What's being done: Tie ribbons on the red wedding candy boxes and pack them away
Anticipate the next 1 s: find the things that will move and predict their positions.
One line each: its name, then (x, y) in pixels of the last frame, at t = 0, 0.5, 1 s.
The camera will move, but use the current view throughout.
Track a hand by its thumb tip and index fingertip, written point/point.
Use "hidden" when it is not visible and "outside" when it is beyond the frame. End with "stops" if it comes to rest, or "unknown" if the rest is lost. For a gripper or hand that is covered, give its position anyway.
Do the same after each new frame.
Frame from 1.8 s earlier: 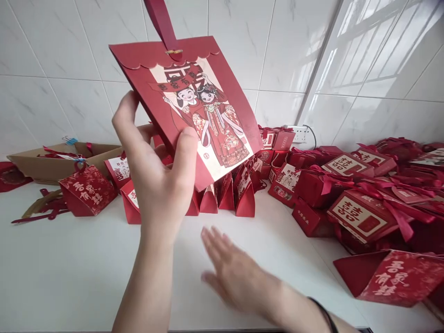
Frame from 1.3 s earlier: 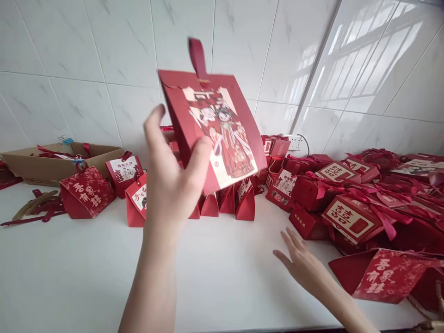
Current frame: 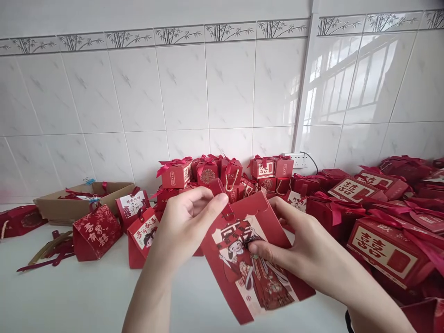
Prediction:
red triangular candy box with traditional bride and groom cartoon: (254, 259) (258, 282) (251, 239)
left hand: (230, 193)/(222, 210) (225, 189)/(218, 199) (212, 183)/(208, 185)
right hand: (254, 240)/(254, 220) (258, 259)/(256, 235) (258, 246)/(257, 233)

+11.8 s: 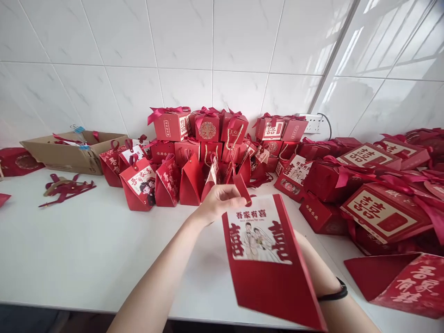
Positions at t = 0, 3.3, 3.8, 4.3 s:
red window candy box with white wedding couple flap: (267, 254) (240, 224) stops
right hand: (251, 212)/(249, 220) (252, 195)/(251, 203) stops

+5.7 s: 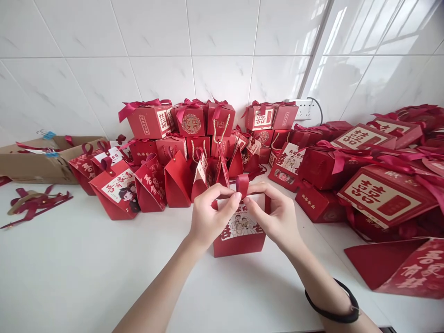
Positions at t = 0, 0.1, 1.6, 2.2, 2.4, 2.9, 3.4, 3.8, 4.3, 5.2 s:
left hand: (239, 194)/(237, 202) (238, 193)/(237, 200) (237, 202)/(237, 197) (234, 204)/(235, 199) (234, 203)/(233, 203) (234, 202)/(233, 204) (236, 203)/(233, 203) (236, 201)/(235, 204) (240, 195)/(239, 199) (242, 198)/(236, 204)

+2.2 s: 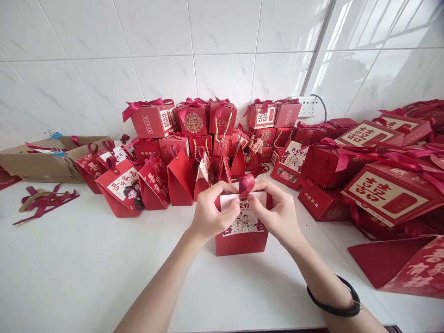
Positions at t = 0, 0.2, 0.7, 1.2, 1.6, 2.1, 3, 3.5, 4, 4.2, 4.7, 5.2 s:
left hand: (237, 201)/(237, 197) (236, 200)/(235, 200) (237, 199)/(236, 201) (238, 200)/(235, 200) (238, 199)/(237, 201) (242, 192)/(241, 197) (244, 195)/(238, 201) stops

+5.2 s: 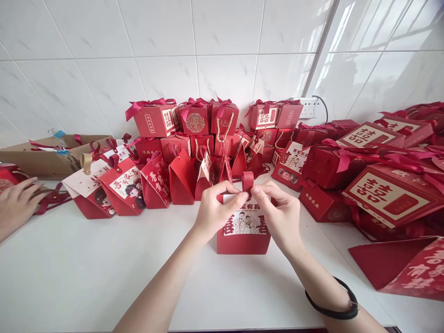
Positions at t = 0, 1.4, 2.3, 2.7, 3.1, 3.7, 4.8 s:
red window candy box with white wedding couple flap: (243, 223) (234, 230) (234, 229) (233, 226) (234, 225) (241, 230) (237, 229)
left hand: (246, 193)/(239, 201) (207, 167)/(204, 173) (220, 178)/(217, 180) (218, 174)/(216, 180) (218, 175)/(216, 179) (242, 191)/(240, 202) (219, 171)/(221, 181)
right hand: (253, 188)/(245, 192) (239, 194)/(236, 201) (239, 194)/(237, 200) (240, 193)/(238, 199) (240, 193)/(237, 199) (249, 205)/(243, 203) (239, 199)/(237, 192)

